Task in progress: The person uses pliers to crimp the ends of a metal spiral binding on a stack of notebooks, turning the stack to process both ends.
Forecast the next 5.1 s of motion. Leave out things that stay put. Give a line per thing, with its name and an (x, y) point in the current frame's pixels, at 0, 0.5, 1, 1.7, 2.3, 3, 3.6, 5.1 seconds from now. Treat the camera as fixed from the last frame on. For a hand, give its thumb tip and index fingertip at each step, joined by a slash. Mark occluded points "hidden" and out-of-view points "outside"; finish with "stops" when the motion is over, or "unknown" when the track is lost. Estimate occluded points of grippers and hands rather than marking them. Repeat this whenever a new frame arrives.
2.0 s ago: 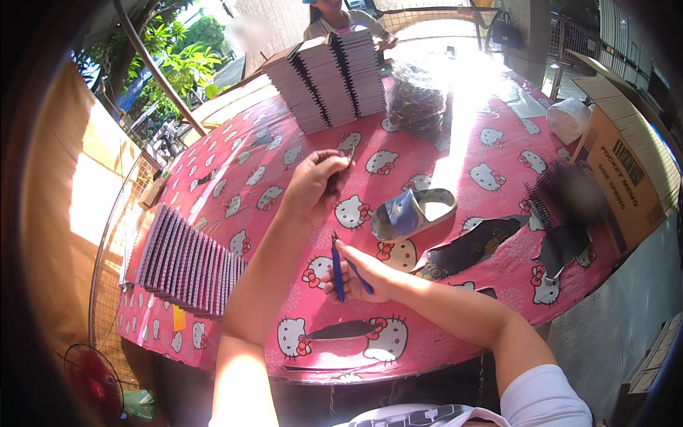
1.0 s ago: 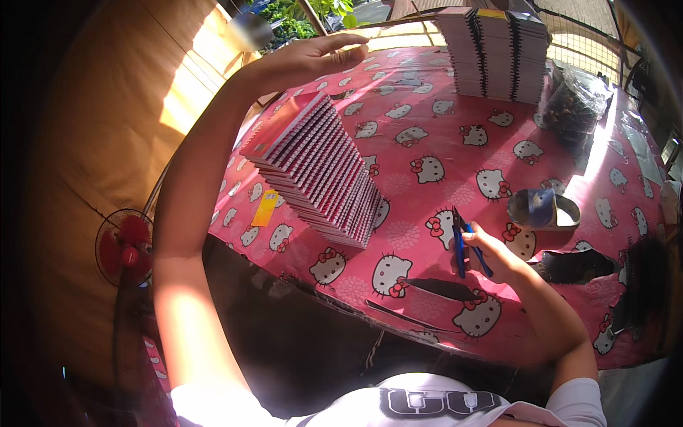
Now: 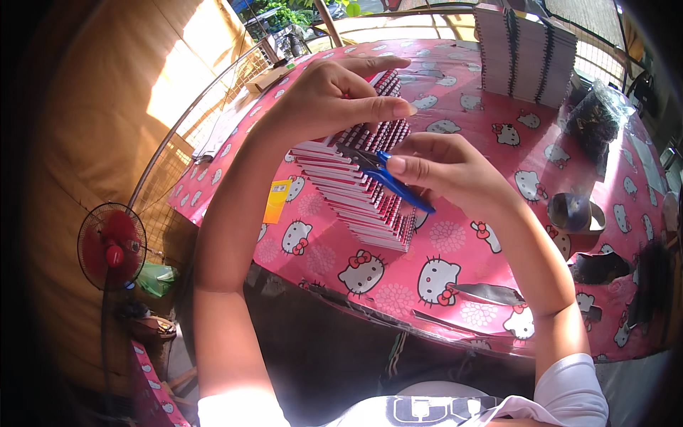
blue-handled pliers: (386, 174) (400, 174) (410, 173) (398, 188) (395, 193) (399, 189) (404, 187) (415, 204)
left hand: (403, 118)/(366, 121) (403, 123)/(378, 121) (409, 126)/(375, 126) (401, 115)/(381, 138) (398, 123)/(382, 141) (391, 137)/(392, 106) (331, 178)/(371, 166) (352, 183)/(382, 172)
right hand: (390, 170)/(389, 169) (401, 157)/(402, 174) (407, 169)/(411, 172) (401, 174)/(401, 182) (400, 186)/(398, 190) (404, 200)/(404, 182) (407, 204)/(415, 166) (415, 222)/(424, 187)

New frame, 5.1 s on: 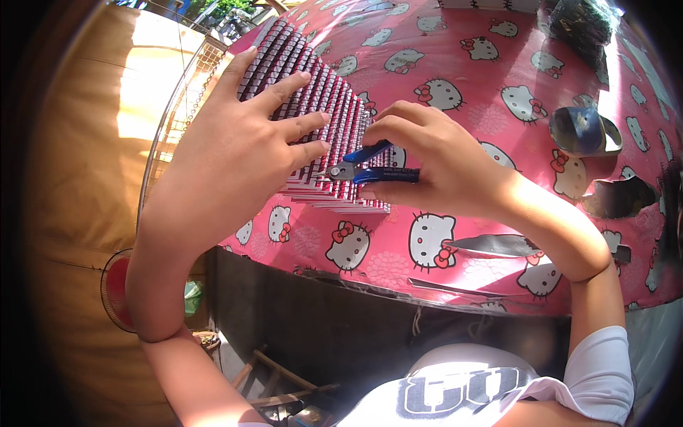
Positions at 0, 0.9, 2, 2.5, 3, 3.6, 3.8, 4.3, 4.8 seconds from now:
blue-handled pliers: (365, 168) (368, 184) (377, 179) (378, 186) (396, 184) (398, 189) (391, 190) (390, 194) (403, 191)
left hand: (285, 167)/(315, 142) (290, 166)/(320, 144) (304, 172)/(340, 158) (310, 182)/(344, 155) (320, 183)/(355, 159) (325, 182)/(359, 166) (321, 182)/(356, 166) (325, 183)/(356, 171) (333, 181)/(366, 169)
right hand: (371, 189)/(372, 143) (353, 176)/(384, 182) (375, 200)/(386, 158) (383, 201)/(388, 158) (401, 204)/(399, 165) (399, 206)/(399, 173) (393, 207)/(397, 174) (397, 205)/(393, 169) (404, 207)/(407, 175)

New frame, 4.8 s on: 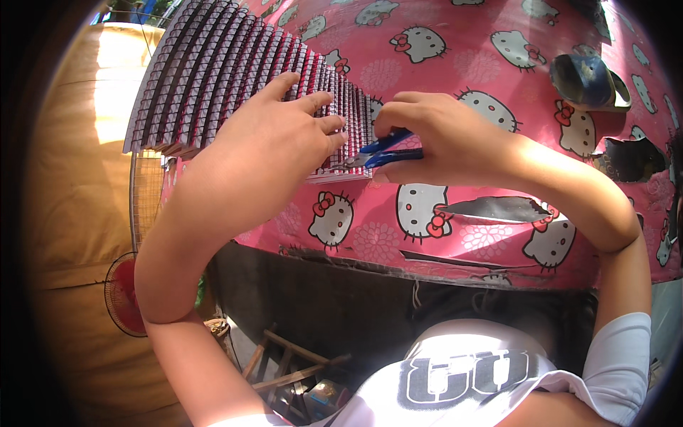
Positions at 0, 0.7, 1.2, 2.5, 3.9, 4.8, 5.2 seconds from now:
blue-handled pliers: (380, 154) (388, 172) (381, 155) (393, 153) (403, 155) (400, 160) (412, 170)
left hand: (297, 153)/(335, 134) (294, 155)/(334, 136) (295, 158)/(330, 143) (308, 158)/(344, 144) (320, 159)/(355, 145) (320, 164)/(354, 147) (319, 166)/(356, 148)
right hand: (383, 173)/(384, 135) (369, 164)/(400, 166) (392, 168)/(385, 131) (394, 169)/(398, 137) (408, 168)/(407, 136) (405, 170)/(403, 136) (391, 166)/(420, 165)

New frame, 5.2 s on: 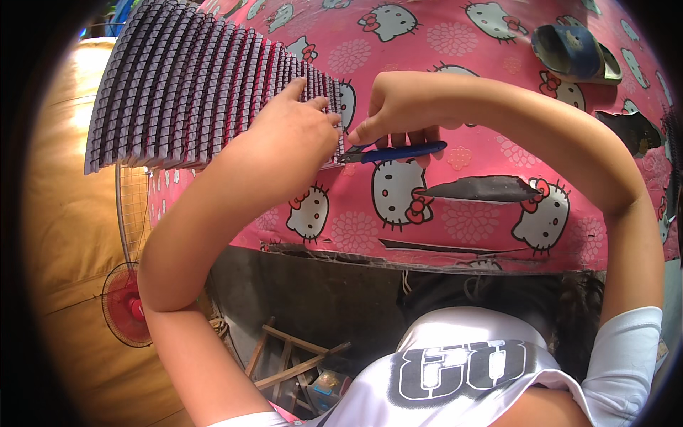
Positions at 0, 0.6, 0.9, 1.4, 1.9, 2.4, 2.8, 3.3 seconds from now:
blue-handled pliers: (382, 154) (371, 147) (387, 143) (371, 149) (430, 136) (449, 131) stops
stack of red spiral notebooks: (205, 94) (205, 94) (205, 94) (205, 94) (205, 94) (205, 107) (205, 105) (230, 80)
left hand: (289, 156)/(327, 134) (299, 153)/(332, 137) (302, 159)/(334, 139) (302, 164)/(333, 139) (210, 204)/(205, 175) (182, 142)/(234, 93) (200, 155)/(231, 104) (331, 157)/(304, 134)
right hand: (363, 150)/(396, 146) (381, 155)/(374, 123) (369, 150)/(396, 137) (383, 160)/(377, 123) (439, 159)/(439, 102) (289, 25)/(300, 9) (273, 58)/(293, 20) (473, 106)/(469, 70)

